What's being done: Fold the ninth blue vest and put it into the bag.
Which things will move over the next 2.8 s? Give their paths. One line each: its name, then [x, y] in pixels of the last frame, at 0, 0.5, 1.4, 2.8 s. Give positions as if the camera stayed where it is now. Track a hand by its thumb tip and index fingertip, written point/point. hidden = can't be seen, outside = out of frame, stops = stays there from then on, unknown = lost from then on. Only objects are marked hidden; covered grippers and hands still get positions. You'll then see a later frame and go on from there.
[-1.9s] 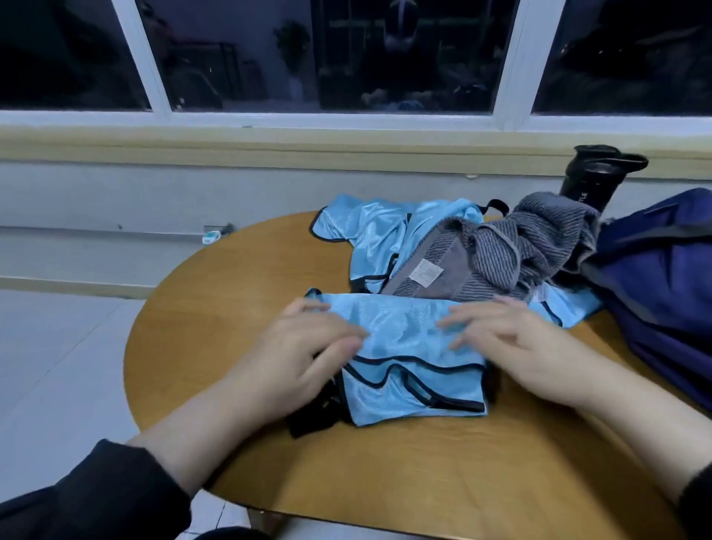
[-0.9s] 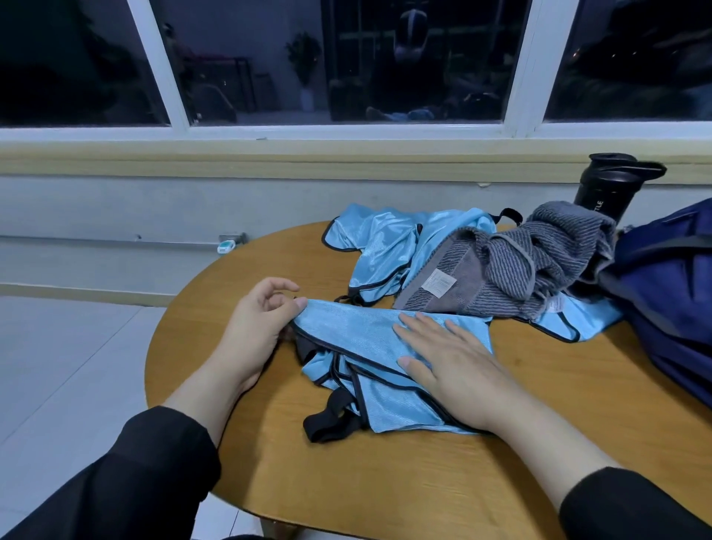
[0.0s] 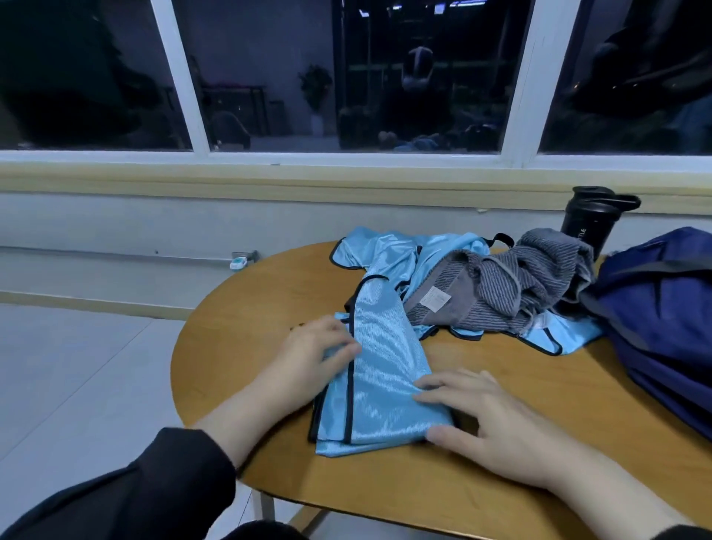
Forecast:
light blue vest with black trim: [380, 373] [377, 369] [378, 345] [419, 341]
left hand: [358, 347]/[359, 347] [371, 465]/[376, 389] [362, 301]/[359, 309] [394, 339]/[391, 313]
right hand: [428, 429]/[410, 397] [413, 406]/[429, 421] [413, 325]/[427, 351] [450, 318]/[438, 326]

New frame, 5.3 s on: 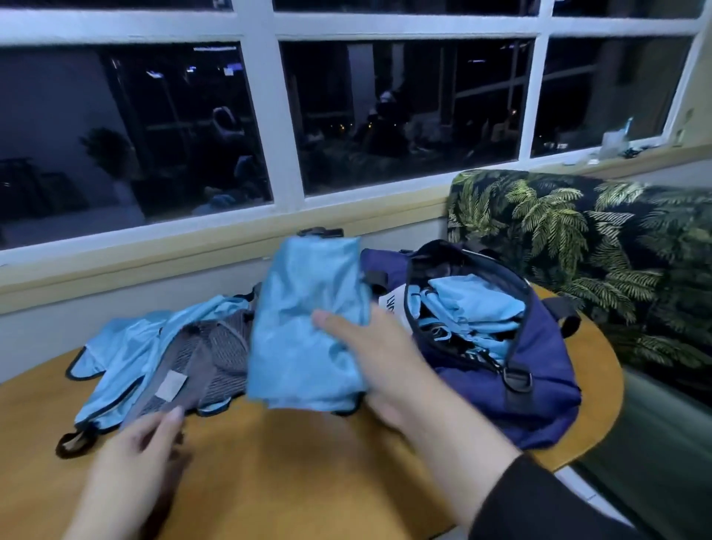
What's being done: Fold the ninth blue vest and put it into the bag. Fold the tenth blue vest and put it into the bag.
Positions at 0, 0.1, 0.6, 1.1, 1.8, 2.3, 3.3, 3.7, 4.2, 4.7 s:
light blue vest with black trim: [310, 323] [388, 278] [513, 249] [457, 274] [479, 271] [495, 280] [434, 278] hidden hidden hidden
light blue vest with black trim: [120, 356] [120, 356] [120, 356] [120, 356] [120, 356] [120, 356] [120, 356] [139, 356] [121, 354] [113, 365]
navy blue duffel bag: [478, 345] [478, 345] [488, 344] [475, 357] [476, 336] [485, 323] [177, 328] stops
left hand: [184, 405]/[194, 428] [267, 349]/[275, 372] [403, 311]/[393, 319] [438, 256]/[441, 272] [462, 268]/[457, 270] [522, 292]/[518, 288] [238, 333]/[245, 330] [101, 411]/[96, 386] [27, 367]/[45, 362] [94, 375]/[78, 347]
right hand: [315, 321]/[314, 309] [390, 274]/[385, 265] [507, 239]/[499, 234] [449, 270]/[451, 270] [533, 244]/[542, 260] [531, 241]/[554, 256] [263, 333]/[260, 346] [105, 406]/[101, 393] [92, 410]/[121, 355] [110, 377]/[110, 383]

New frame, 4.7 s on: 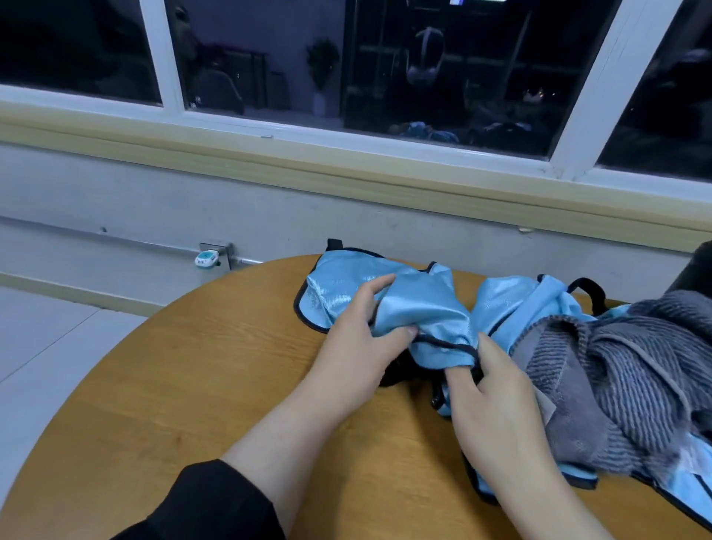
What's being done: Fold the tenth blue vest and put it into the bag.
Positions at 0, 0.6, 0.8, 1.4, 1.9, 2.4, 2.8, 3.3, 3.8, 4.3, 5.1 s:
light blue vest with black trim: [395, 306] [394, 328] [389, 325] [412, 309] [392, 276] [385, 235] [353, 317] [288, 314] [289, 267] [326, 263] [338, 233]
left hand: [416, 329]/[401, 278] [402, 363]/[410, 298] [387, 352]/[398, 300] [325, 255]/[332, 239] outside outside outside outside outside outside unknown
right hand: [445, 348]/[444, 357] [447, 406]/[432, 375] [443, 358]/[433, 348] [514, 251]/[480, 241] outside outside unknown

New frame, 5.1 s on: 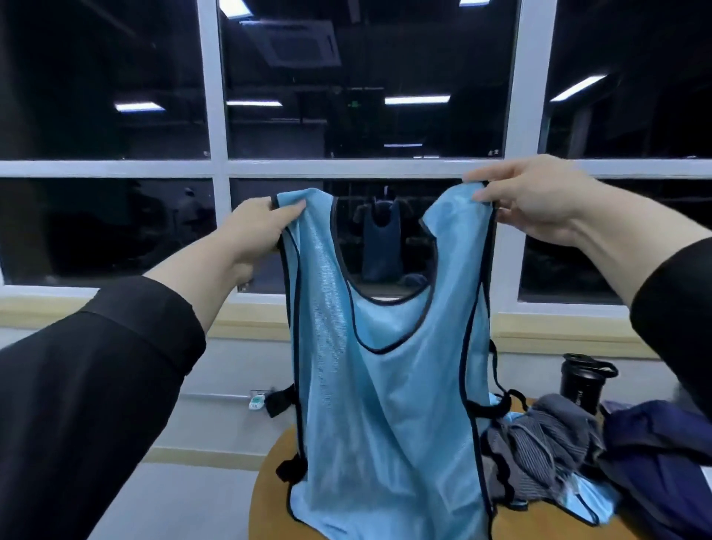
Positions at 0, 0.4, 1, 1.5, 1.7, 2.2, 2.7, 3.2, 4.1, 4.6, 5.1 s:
light blue vest with black trim: [387, 395] [384, 403] [413, 352] [406, 361] [408, 366] [413, 392] [385, 431] [376, 465] [375, 486] [385, 468] [380, 459]
left hand: [314, 201]/[311, 214] [299, 196]/[298, 209] [265, 113]/[255, 137] [267, 59]/[268, 84] [277, 59]/[293, 78] [319, 203]/[320, 214] [325, 300]/[331, 306] [308, 432]/[311, 441] [358, 474]/[351, 446] [369, 468]/[356, 443] [361, 459]/[350, 444]
right hand: [474, 197]/[463, 183] [488, 216]/[481, 217] [563, 67]/[546, 80] [546, 44]/[558, 66] [558, 10]/[554, 41] [491, 201]/[489, 210] [433, 294]/[429, 303] [442, 435]/[452, 457] [429, 450]/[408, 428] [431, 458]/[438, 466] [431, 499]/[440, 505]

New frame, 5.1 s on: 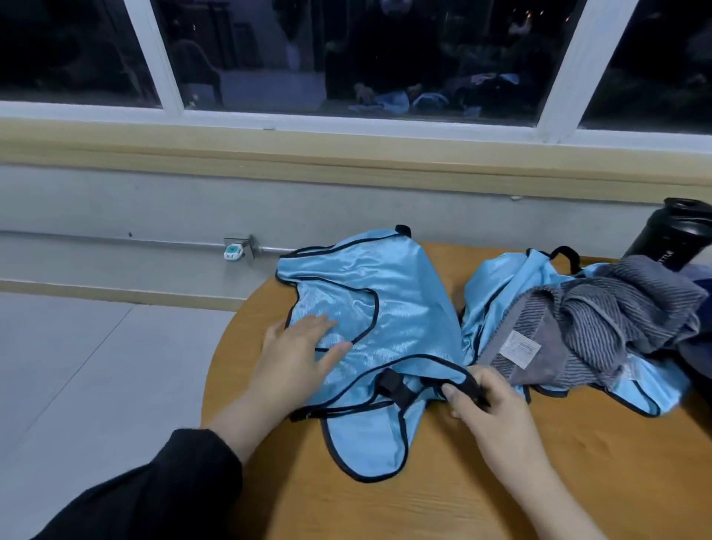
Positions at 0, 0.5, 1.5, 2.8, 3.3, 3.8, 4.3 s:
light blue vest with black trim: [378, 340] [371, 347] [366, 368] [363, 305] [363, 335] [369, 362] [377, 356]
left hand: [351, 341]/[337, 315] [299, 416]/[328, 376] [299, 457]/[309, 445] [354, 298]/[354, 272] [353, 328]/[348, 295] [300, 421]/[310, 394] [252, 329]/[254, 348]
right hand: [445, 391]/[459, 401] [478, 428]/[478, 420] [470, 469]/[465, 456] [375, 302]/[382, 275] [377, 337]/[386, 301] [437, 453]/[423, 415] [488, 332]/[490, 351]

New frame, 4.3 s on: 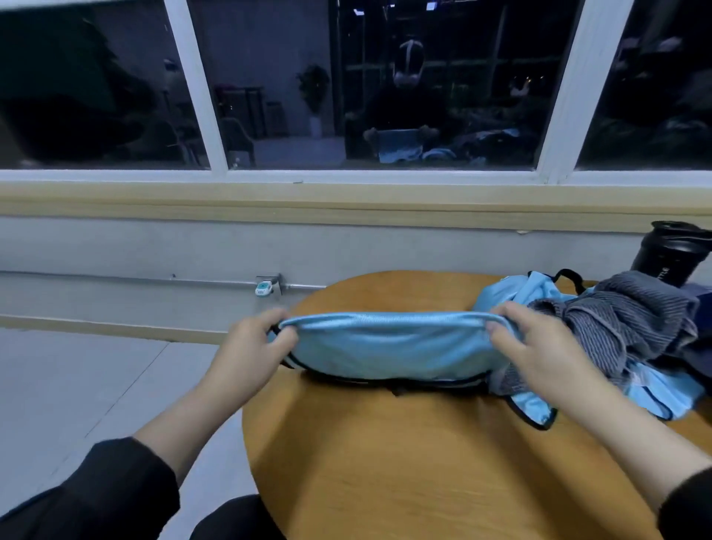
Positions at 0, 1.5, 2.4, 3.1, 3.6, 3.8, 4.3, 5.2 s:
light blue vest with black trim: [394, 347] [388, 412] [398, 396] [384, 378] [394, 383] [397, 374] [400, 368] [400, 364]
left hand: [290, 328]/[292, 342] [321, 382]/[320, 392] [386, 349]/[376, 324] [375, 449]/[387, 405] [369, 413]/[374, 403] [375, 369]/[375, 338] [374, 347]/[368, 315] [371, 349]/[359, 317]
right hand: [488, 326]/[490, 340] [459, 417]/[471, 416] [382, 407]/[385, 383] [420, 427]/[408, 420] [403, 443]/[403, 414] [414, 388]/[409, 393] [414, 344]/[425, 355] [402, 353]/[434, 321]

